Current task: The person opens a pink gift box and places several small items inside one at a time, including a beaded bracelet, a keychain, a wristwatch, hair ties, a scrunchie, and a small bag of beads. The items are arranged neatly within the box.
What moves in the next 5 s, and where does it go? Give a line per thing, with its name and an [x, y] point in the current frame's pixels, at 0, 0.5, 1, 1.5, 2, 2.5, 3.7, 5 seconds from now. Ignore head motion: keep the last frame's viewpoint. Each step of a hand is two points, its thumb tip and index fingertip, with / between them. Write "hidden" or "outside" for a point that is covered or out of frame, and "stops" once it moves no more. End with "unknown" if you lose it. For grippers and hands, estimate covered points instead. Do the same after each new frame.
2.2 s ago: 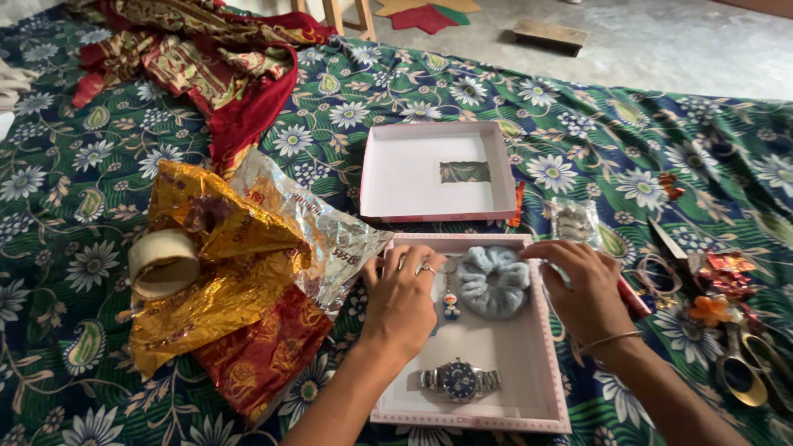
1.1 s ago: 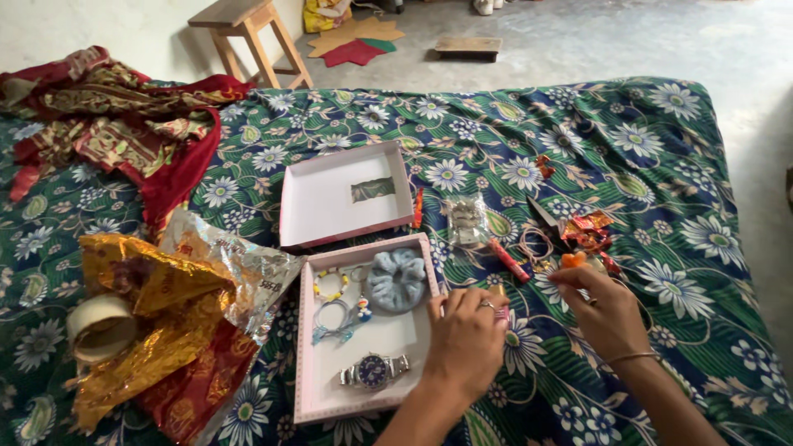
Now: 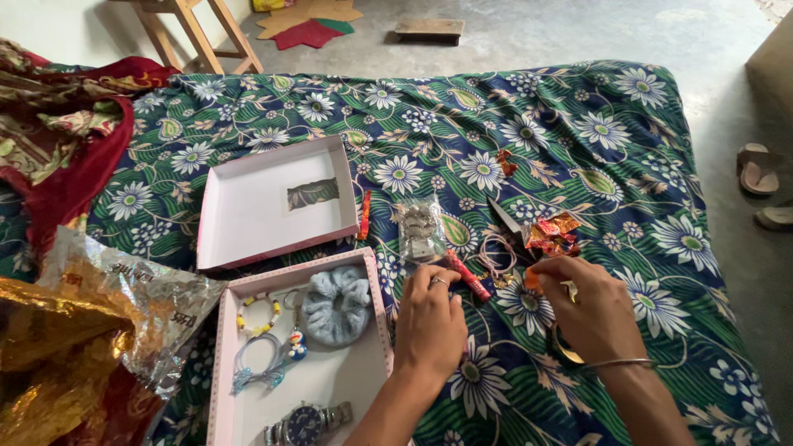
thin pink hair ties: [497, 255] [497, 255] [496, 248] [506, 264] [473, 289] [462, 312] [422, 316] [511, 309]
left hand: [456, 298]/[456, 279] [506, 287]/[511, 272] [503, 294]/[510, 265] [484, 255]/[498, 251] [463, 287]/[467, 270] [445, 333]/[429, 301] [392, 340]/[400, 325] [443, 304]/[439, 285]
right hand: [543, 278]/[538, 268] [551, 277]/[540, 270] [547, 277]/[537, 270] [532, 270]/[538, 243] [498, 284]/[490, 270] [481, 302]/[470, 291] [444, 331]/[438, 316] [523, 293]/[525, 284]

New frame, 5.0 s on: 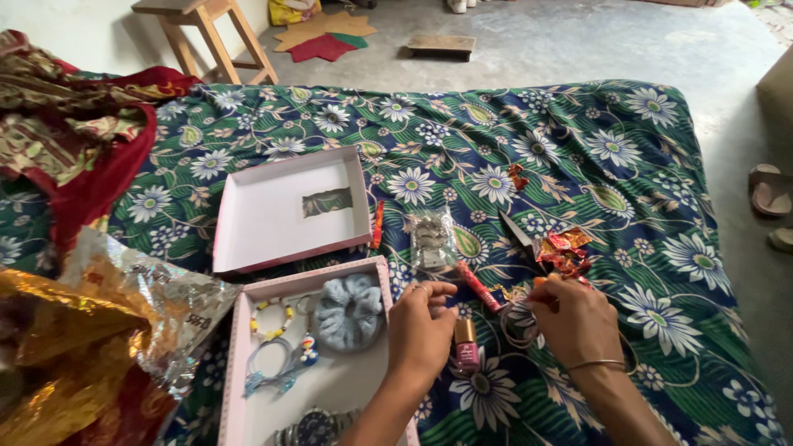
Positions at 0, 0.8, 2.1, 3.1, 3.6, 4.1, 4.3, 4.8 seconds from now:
small clear plastic bag: [432, 240] [432, 240] [484, 276] [474, 285] [450, 289] [448, 293] [446, 295] [402, 294]
silver dangling earrings on a card: [431, 240] [431, 240] [482, 279] [453, 287] [432, 290] [433, 290] [434, 292] [471, 277]
left hand: [453, 309]/[449, 291] [430, 290]/[439, 258] [473, 269]/[484, 255] [471, 298]/[456, 266] [437, 295]/[419, 268] [436, 291]/[424, 268] [432, 292]/[424, 267] [376, 296]/[370, 278]
right hand: [533, 302]/[534, 294] [524, 277]/[526, 274] [484, 293]/[495, 249] [540, 262]/[518, 252] [529, 277]/[516, 268] [493, 292]/[478, 296] [491, 296]/[478, 300] [516, 256]/[507, 258]

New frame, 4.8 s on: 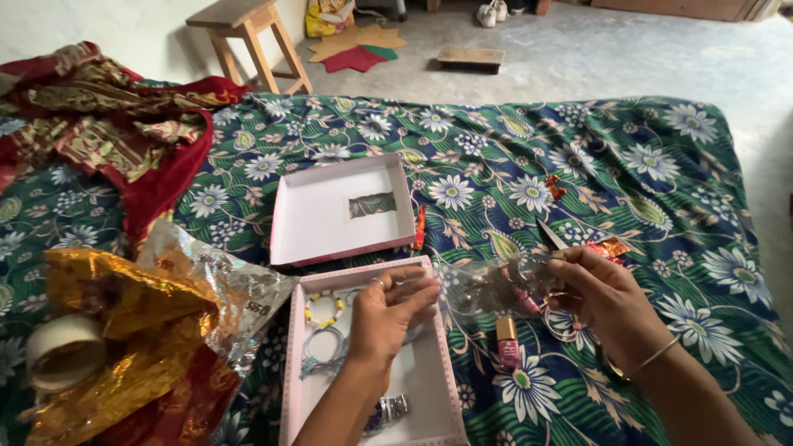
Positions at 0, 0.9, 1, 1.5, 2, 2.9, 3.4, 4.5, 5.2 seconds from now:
small clear plastic bag: [452, 292] [316, 333] [312, 336] [256, 331] [362, 341] outside stops
silver dangling earrings on a card: [511, 282] [465, 281] [454, 297] [439, 296] [458, 288] [463, 317] [440, 361] [432, 376] [432, 349]
left hand: [430, 293]/[422, 276] [311, 336]/[302, 304] [315, 339]/[321, 311] [295, 335]/[318, 314] [422, 347]/[373, 320] [471, 363]/[434, 264] [430, 371]/[446, 351] [405, 384]/[427, 375] [399, 346]/[426, 369]
right hand: [562, 261]/[553, 263] [440, 267]/[435, 249] [435, 265]/[441, 253] [426, 255]/[429, 254] [446, 251]/[452, 249] [456, 296]/[457, 289] [427, 312]/[430, 307] [434, 313]/[426, 335] [456, 294]/[442, 309]

